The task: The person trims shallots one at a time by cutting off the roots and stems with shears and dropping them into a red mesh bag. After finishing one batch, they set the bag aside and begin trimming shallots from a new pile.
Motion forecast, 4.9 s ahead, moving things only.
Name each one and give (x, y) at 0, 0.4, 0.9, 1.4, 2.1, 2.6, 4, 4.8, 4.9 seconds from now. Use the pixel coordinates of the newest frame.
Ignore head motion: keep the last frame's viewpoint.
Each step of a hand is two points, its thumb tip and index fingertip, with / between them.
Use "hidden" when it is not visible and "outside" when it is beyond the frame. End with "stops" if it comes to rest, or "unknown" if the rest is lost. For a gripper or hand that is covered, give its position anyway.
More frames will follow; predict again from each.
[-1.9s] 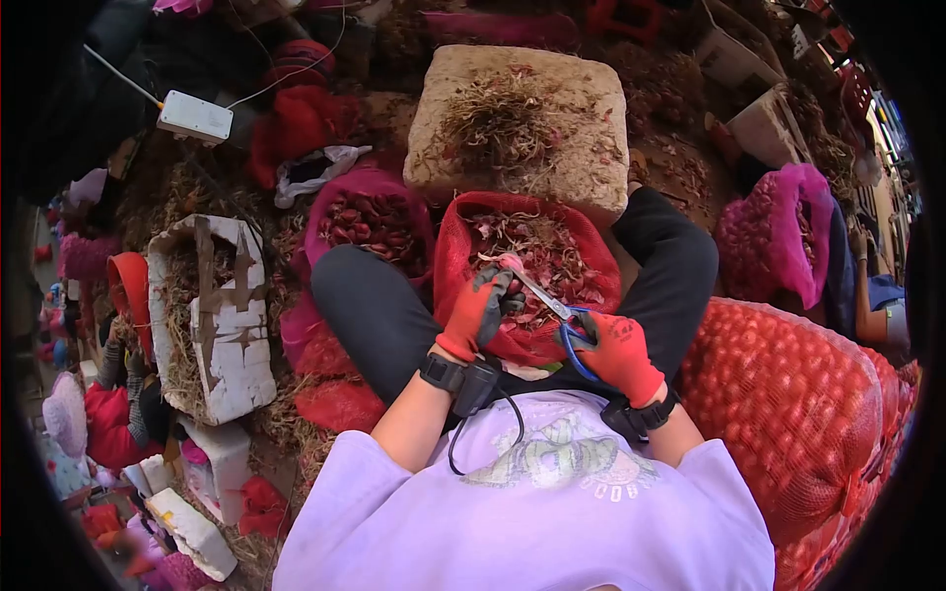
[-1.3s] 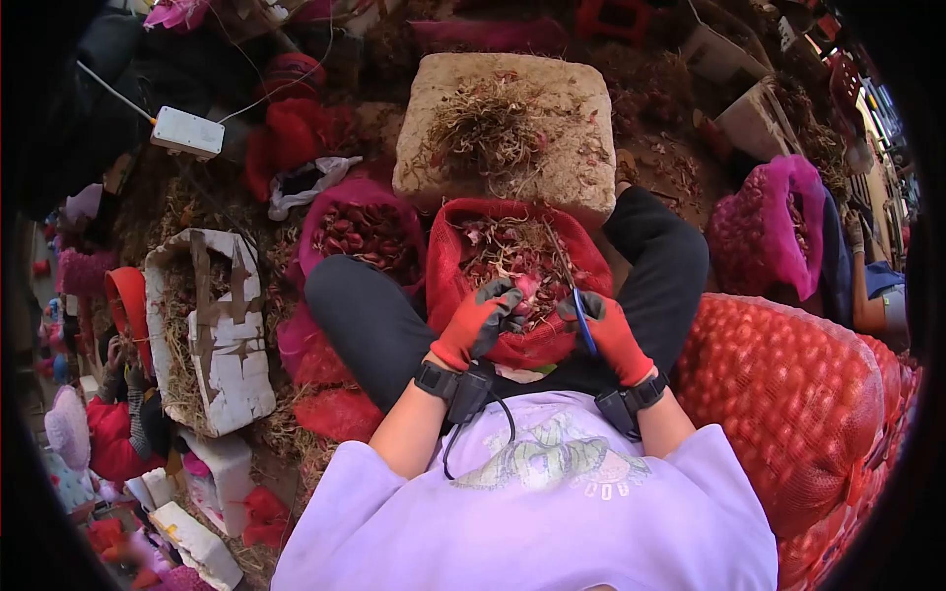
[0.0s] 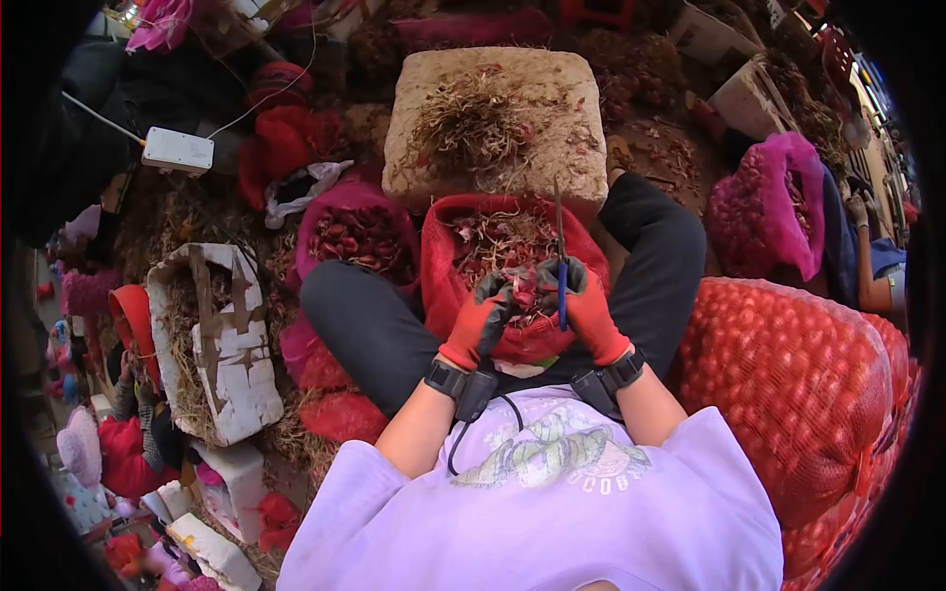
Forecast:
blue-handled shears: (562, 259) (533, 273) (545, 267) (548, 258) (537, 263) (525, 263) (578, 256) (602, 249) (591, 248)
small red shallot: (520, 281) (516, 286) (504, 277) (515, 277) (516, 282) (511, 282) (543, 284) stops
left hand: (505, 288)/(516, 278) (511, 290)/(521, 279) (486, 278)/(501, 273) (504, 275)/(521, 270) (520, 304)/(527, 290) (493, 272)/(520, 269) (538, 298)/(534, 284) (541, 288)/(533, 253) (546, 297)/(541, 265)
right hand: (543, 286)/(543, 274) (527, 289)/(527, 280) (535, 295)/(542, 272) (534, 280)/(532, 268) (530, 287)/(531, 271) (524, 295)/(529, 269) (559, 287)/(554, 268) (571, 287)/(564, 262) (562, 284)/(560, 260)

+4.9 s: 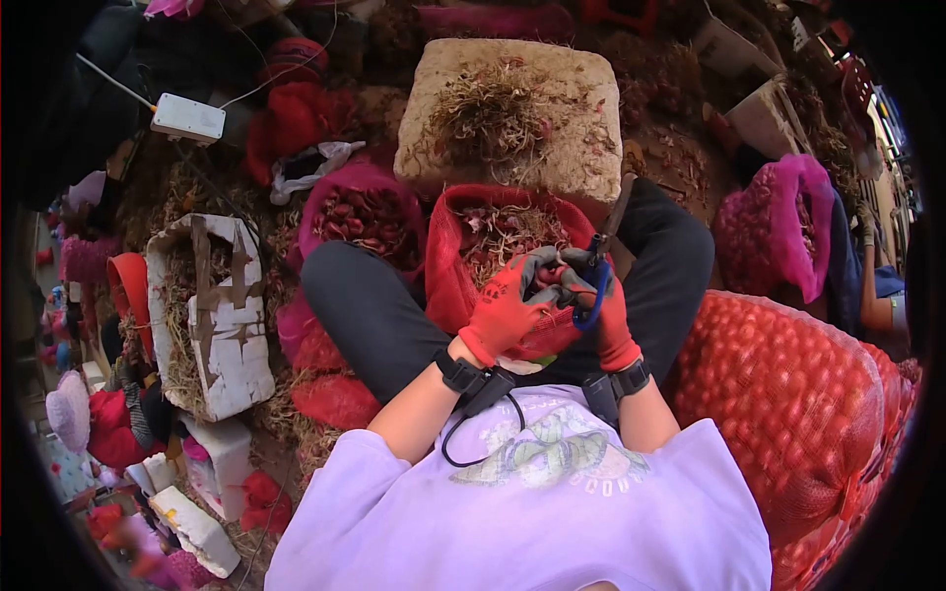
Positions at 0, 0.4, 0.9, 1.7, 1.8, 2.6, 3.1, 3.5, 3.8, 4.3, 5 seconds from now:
blue-handled shears: (603, 248) (580, 251) (587, 251) (590, 255) (592, 255) (603, 254) (588, 262) (594, 257) (563, 273) (569, 299) (570, 296)
small red shallot: (548, 275) (536, 280) (546, 274) (551, 263) (548, 259) (559, 265) (547, 273) (539, 277) (521, 266) (504, 267) (506, 272)
left hand: (555, 294)/(552, 262) (549, 294)/(544, 271) (541, 292)/(544, 275) (539, 280)/(539, 259) (531, 275)/(530, 258) (526, 290)/(532, 274) (527, 286)/(534, 274) (526, 282)/(533, 269) (521, 280)/(524, 253) (505, 283)/(509, 249) (508, 289)/(510, 252)
right hand: (572, 282)/(571, 258) (558, 274)/(557, 264) (560, 275)/(562, 264) (564, 273)/(565, 264) (565, 275)/(567, 262) (579, 276)/(583, 259) (565, 281)/(567, 269) (571, 288)/(566, 276) (561, 295)/(565, 283) (575, 319)/(587, 307) (579, 312)/(588, 303)

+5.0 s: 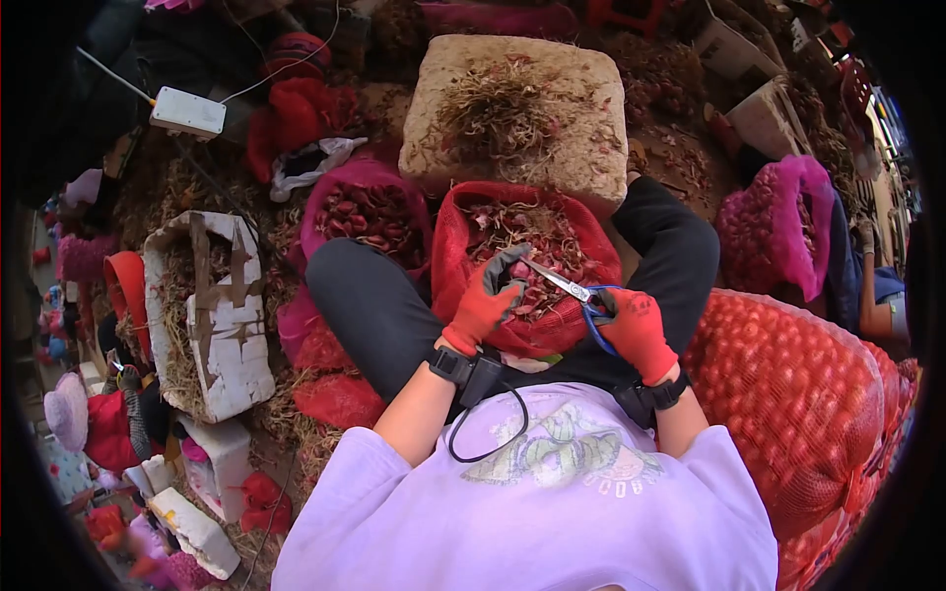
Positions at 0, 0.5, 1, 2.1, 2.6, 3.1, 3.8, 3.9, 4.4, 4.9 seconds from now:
blue-handled shears: (581, 294) (589, 277) (568, 249) (581, 259) (574, 264) (590, 258) (579, 273) (579, 256) (584, 249) (546, 256)
small red shallot: (517, 270) (520, 267) (539, 280) (537, 287) (542, 292) (545, 281) (526, 275) (522, 268) (496, 279) (508, 286)
left hand: (520, 287)/(522, 250) (520, 283)/(521, 247) (530, 296)/(532, 267) (516, 274)/(516, 266) (527, 304)/(538, 291) (538, 293)/(539, 275) (525, 279)/(533, 263) (523, 279)/(528, 260) (491, 266)/(502, 261) (514, 288)/(518, 272)
right hand: (590, 310)/(599, 302) (590, 293)/(593, 281) (560, 272)/(552, 265) (566, 287)/(555, 279) (559, 289)/(556, 279) (563, 284)/(565, 271) (559, 285)/(554, 269) (562, 275)/(555, 264) (566, 281)/(551, 266) (532, 275)/(531, 264)

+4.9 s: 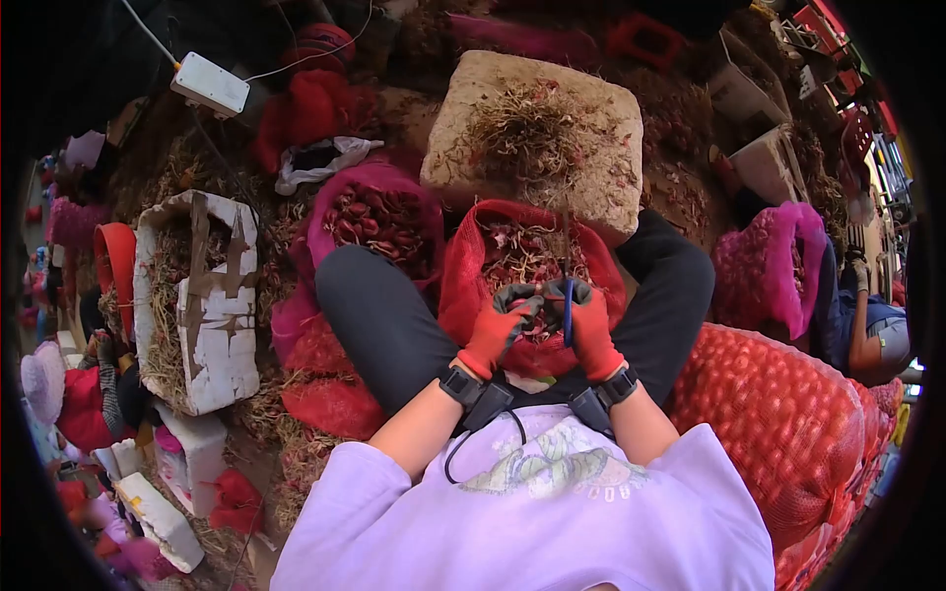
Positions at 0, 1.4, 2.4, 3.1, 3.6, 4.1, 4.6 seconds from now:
blue-handled shears: (568, 281) (559, 305) (581, 322) (575, 319) (570, 303) (568, 310) (571, 317)
small red shallot: (528, 306) (515, 284) (537, 293) (524, 291) (493, 269) (518, 274) (517, 280)
left hand: (534, 308)/(538, 293) (514, 285)/(521, 281) (526, 297)/(537, 295) (518, 288)/(525, 290) (473, 265)/(485, 255) (509, 283)/(513, 267) (517, 291)/(515, 267)
right hand: (553, 297)/(551, 287) (561, 335)/(581, 316) (578, 342)/(587, 332) (586, 347)/(599, 331) (568, 328)/(574, 312) (568, 341)/(587, 321) (576, 347)/(592, 327)

